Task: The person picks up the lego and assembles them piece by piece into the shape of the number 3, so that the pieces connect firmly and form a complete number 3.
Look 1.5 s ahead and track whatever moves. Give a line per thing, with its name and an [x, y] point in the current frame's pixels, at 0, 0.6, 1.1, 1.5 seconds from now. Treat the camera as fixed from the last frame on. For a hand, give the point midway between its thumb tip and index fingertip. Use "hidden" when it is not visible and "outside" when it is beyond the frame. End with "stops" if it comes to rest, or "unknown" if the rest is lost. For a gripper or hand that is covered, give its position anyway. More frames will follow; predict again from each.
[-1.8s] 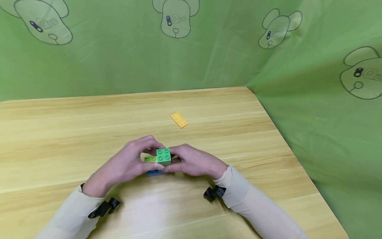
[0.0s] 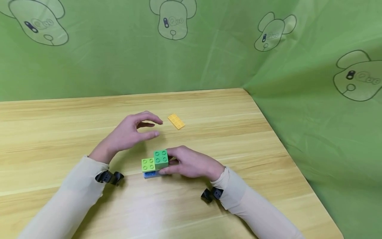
left hand: [171, 128] [174, 124] [174, 121] [174, 118]

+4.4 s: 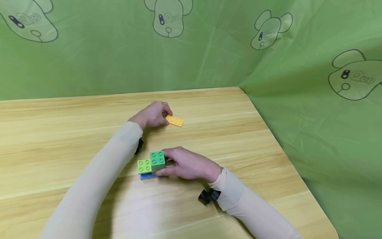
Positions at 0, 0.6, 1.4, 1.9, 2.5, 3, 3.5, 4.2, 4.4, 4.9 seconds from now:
yellow flat lego plate: [174, 121] [171, 121] [154, 120] [145, 121] [137, 122] [133, 126] [129, 128] [129, 134] [127, 133] [130, 132]
left hand: [180, 120] [176, 121] [159, 121] [151, 123] [143, 124] [138, 127] [136, 129] [135, 135] stops

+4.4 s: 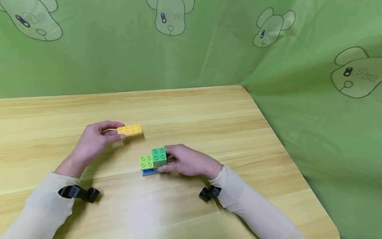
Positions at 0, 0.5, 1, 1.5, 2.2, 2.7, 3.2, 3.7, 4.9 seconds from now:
yellow flat lego plate: [130, 130] [132, 129] [137, 132] [141, 135] [146, 143] [147, 148] [148, 151] [151, 153] [151, 153]
left hand: [136, 131] [137, 130] [142, 132] [146, 136] [150, 144] [152, 149] [154, 151] [156, 155] [156, 155]

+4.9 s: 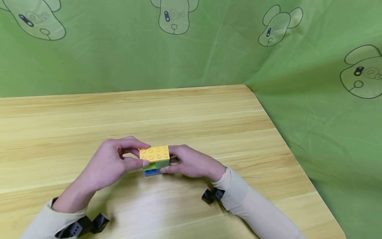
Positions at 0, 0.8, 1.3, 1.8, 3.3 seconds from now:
yellow flat lego plate: [155, 154] [155, 154] [155, 154] [155, 155] [151, 120]
green and blue lego stack: [156, 166] [156, 168] [156, 168] [156, 168] [159, 141]
left hand: [160, 156] [160, 157] [161, 156] [161, 156] [157, 137]
right hand: [168, 164] [166, 152] [167, 156] [166, 156] [175, 120]

